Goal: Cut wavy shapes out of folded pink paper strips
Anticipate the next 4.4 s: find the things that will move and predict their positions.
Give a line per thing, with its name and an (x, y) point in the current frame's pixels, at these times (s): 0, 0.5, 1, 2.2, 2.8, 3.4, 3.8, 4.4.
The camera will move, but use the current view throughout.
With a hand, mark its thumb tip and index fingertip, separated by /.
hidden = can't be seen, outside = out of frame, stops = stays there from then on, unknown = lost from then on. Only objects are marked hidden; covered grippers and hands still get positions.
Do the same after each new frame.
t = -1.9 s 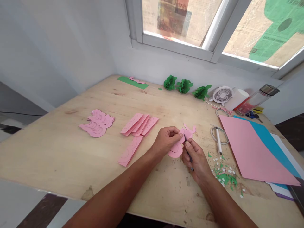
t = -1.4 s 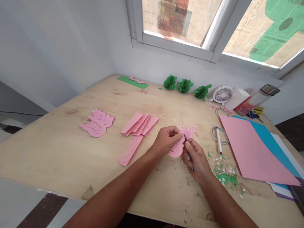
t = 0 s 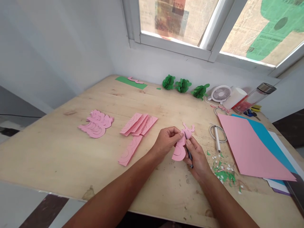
right hand: (185, 140)/(182, 138) (186, 140)/(182, 139) (187, 140)/(182, 138) (188, 140)/(186, 145) stops

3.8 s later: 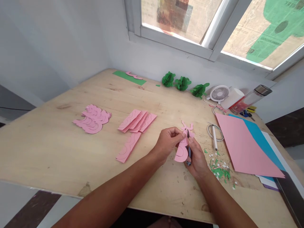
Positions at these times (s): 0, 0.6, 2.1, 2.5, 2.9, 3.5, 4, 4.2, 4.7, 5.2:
folded pink paper piece with wavy edge: (183, 146) (183, 147) (184, 147) (185, 147) (184, 147) (180, 146) (179, 145) (178, 145) (176, 145) (175, 145)
right hand: (188, 138)/(185, 143) (188, 137)/(184, 142) (188, 137)/(184, 136) (188, 138)/(184, 136) (187, 137)/(184, 137) (186, 138)/(183, 141) stops

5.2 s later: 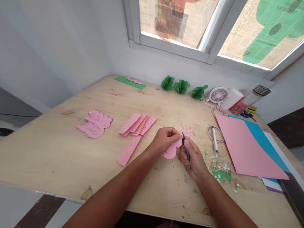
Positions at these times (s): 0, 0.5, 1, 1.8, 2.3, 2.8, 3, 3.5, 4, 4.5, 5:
small dark thread snips: (186, 151) (185, 151) (185, 151) (188, 145) (196, 143) (198, 142) (198, 142) (197, 144) (195, 145) (187, 149) (188, 149)
folded pink paper piece with wavy edge: (174, 147) (172, 147) (172, 147) (177, 142) (184, 138) (183, 136) (183, 136) (181, 133) (178, 132) stops
left hand: (183, 136)/(180, 140) (181, 137)/(180, 140) (181, 137)/(179, 140) (181, 130)/(176, 134) (186, 137)/(179, 140) (187, 138)/(181, 140) (187, 138)/(182, 141) (185, 135)/(182, 138) (185, 134)/(182, 137) (183, 131)/(182, 135) (187, 134)/(184, 137)
right hand: (183, 139)/(181, 143) (183, 139)/(180, 142) (182, 140)/(180, 140) (178, 144)/(181, 146) (187, 139)/(188, 143) (189, 138)/(191, 141) (189, 138)/(190, 140) (190, 138)/(190, 141) (198, 136)/(188, 137) (188, 138)/(180, 144) (188, 138)/(182, 147)

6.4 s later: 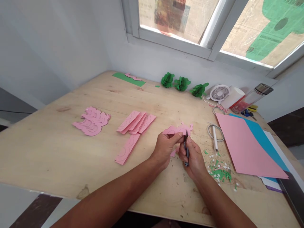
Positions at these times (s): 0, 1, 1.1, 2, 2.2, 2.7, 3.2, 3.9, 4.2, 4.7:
left hand: (186, 133)/(184, 136) (186, 134)/(183, 138) (186, 134)/(183, 138) (186, 133)/(183, 136) (185, 133)/(183, 137) (185, 133)/(183, 139) (185, 133)/(183, 138) (183, 131)/(179, 135) (185, 133)/(182, 138) (185, 132)/(178, 138)

